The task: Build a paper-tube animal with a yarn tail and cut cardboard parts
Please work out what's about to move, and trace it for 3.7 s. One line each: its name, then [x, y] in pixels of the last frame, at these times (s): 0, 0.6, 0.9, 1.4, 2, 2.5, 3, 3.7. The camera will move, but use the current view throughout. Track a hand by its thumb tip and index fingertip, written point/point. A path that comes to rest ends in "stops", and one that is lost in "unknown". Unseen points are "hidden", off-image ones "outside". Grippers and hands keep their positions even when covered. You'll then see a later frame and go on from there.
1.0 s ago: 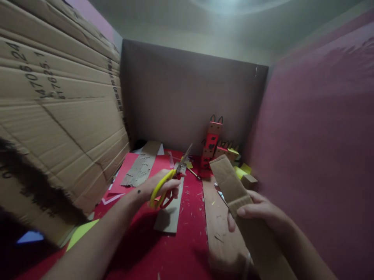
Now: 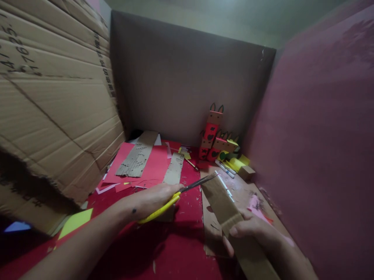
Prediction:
scissors with red and yellow handles: [176, 195] [177, 198] [177, 199] [179, 200] [172, 181] [179, 184] [164, 172] [173, 179]
long brown cardboard strip: [235, 223] [235, 225] [235, 225] [233, 227] [235, 227] [221, 226] [217, 212] [229, 178]
left hand: [180, 197]/[182, 204] [176, 211]/[177, 210] [174, 212]/[175, 211] [178, 215]/[180, 213] [178, 186]/[179, 189] [195, 194]/[191, 197] [177, 174]/[177, 167] [185, 196]/[188, 178]
right hand: [235, 235]/[227, 242] [235, 236]/[230, 246] [238, 237]/[229, 244] [235, 241]/[219, 236] [239, 240]/[228, 244] [217, 228]/[202, 228] [218, 183]/[206, 173] [233, 171]/[229, 163]

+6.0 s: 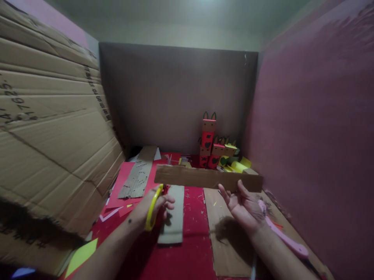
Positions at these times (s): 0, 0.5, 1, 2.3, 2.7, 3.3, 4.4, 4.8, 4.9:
scissors with red and yellow handles: [158, 198] [166, 198] [163, 207] [144, 197] stops
long brown cardboard strip: [209, 178] [208, 205] [193, 222] [195, 218] [195, 217] [194, 219] [189, 221] stops
left hand: [172, 195]/[171, 197] [178, 190]/[178, 192] [187, 208]/[189, 195] [187, 213]/[197, 205] [187, 217]/[197, 204] [186, 205]/[187, 201] [190, 214]/[196, 205] [190, 215]/[193, 209] [192, 214]/[195, 206]
right hand: [236, 180]/[239, 179] [227, 218]/[220, 209] [201, 205]/[195, 197] [198, 205]/[192, 193] [196, 206]/[192, 192] [196, 209]/[189, 196] [189, 213]/[184, 200] stops

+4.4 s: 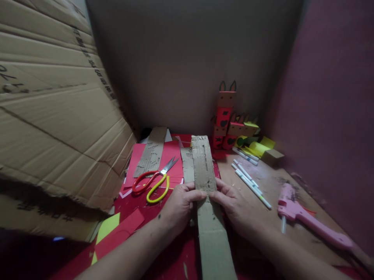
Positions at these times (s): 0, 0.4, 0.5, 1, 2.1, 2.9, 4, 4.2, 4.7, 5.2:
long brown cardboard strip: [207, 202] [207, 203] [207, 203] [218, 200] [207, 164] [208, 175] [213, 169] [212, 164] [205, 158] [206, 159]
left hand: [208, 196]/[213, 186] [208, 197]/[211, 191] [209, 196]/[212, 187] [207, 192]/[218, 182] [206, 191]/[197, 189] [197, 189]/[199, 189] [205, 192]/[209, 198] [207, 187]/[210, 192] [205, 187]/[208, 188] [203, 187]/[203, 190]
right hand: [207, 195]/[201, 181] [208, 196]/[200, 180] [207, 196]/[202, 180] [215, 193]/[207, 180] [208, 192]/[204, 184] unknown

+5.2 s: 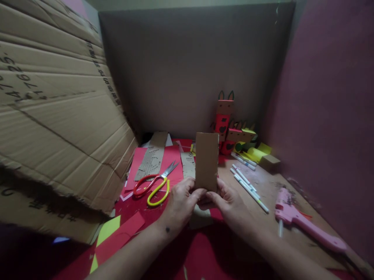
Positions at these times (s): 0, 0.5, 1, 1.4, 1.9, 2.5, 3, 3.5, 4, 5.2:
long brown cardboard strip: [206, 163] [202, 164] [206, 165] [206, 164] [206, 164] [207, 162] [206, 162] [206, 163] [213, 164] [196, 185]
left hand: [204, 190]/[203, 193] [205, 190]/[204, 189] [208, 188]/[204, 196] [209, 192]/[205, 198] [208, 190]/[204, 196] [208, 189]/[204, 197] [210, 189]/[206, 197] [209, 192]/[206, 199] [211, 194]/[208, 203] [199, 178]/[201, 178]
right hand: [205, 193]/[205, 187] [202, 193]/[202, 186] [205, 190]/[204, 184] [205, 191]/[207, 188] [204, 190]/[205, 184] [209, 183]/[205, 180] [207, 188]/[206, 182] [207, 188]/[206, 182] [207, 189]/[209, 193] [197, 209]/[197, 223]

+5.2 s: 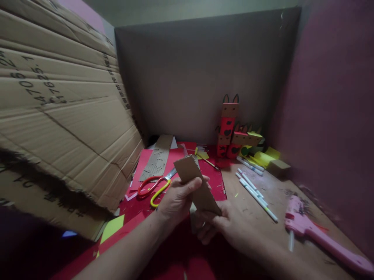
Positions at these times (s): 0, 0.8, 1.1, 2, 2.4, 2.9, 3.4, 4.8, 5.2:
long brown cardboard strip: [198, 187] [191, 199] [195, 201] [194, 182] [194, 184] [203, 174] [207, 172] [215, 190] [222, 205]
left hand: [201, 179]/[204, 179] [191, 172]/[193, 175] [194, 174]/[196, 177] [208, 187]/[205, 193] [205, 186]/[207, 189] [215, 196]/[214, 204] [210, 195]/[204, 207] [215, 221]/[221, 218] [217, 222]/[209, 232]
right hand: [198, 212]/[199, 226] [209, 205]/[194, 230] [200, 217]/[192, 227] [203, 217]/[201, 233] [209, 205]/[208, 228] [208, 206]/[209, 220] [215, 193]/[216, 214] [215, 194]/[209, 192] [220, 192]/[218, 188]

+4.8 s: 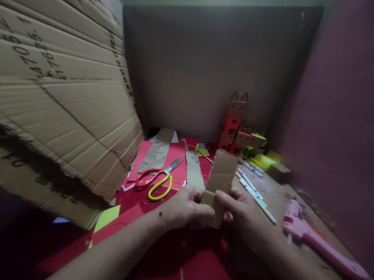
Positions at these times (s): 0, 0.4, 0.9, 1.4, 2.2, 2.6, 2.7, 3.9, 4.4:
long brown cardboard strip: [219, 187] [225, 203] [216, 191] [219, 187] [229, 191] [218, 187] [214, 190] [241, 236] [214, 169]
left hand: [218, 219]/[223, 216] [220, 220]/[211, 229] [201, 191]/[199, 198] [197, 187]/[198, 187] [201, 188]/[201, 188] [189, 172]/[185, 172] [188, 170]/[184, 174] [203, 210]/[221, 193] [206, 192]/[210, 201]
right hand: [219, 191]/[212, 189] [225, 190]/[222, 185] [243, 176]/[249, 180] [244, 190]/[249, 186] [256, 192]/[256, 195] [245, 185]/[243, 176] [240, 190]/[231, 182] [227, 179]/[203, 225] [237, 175]/[221, 179]

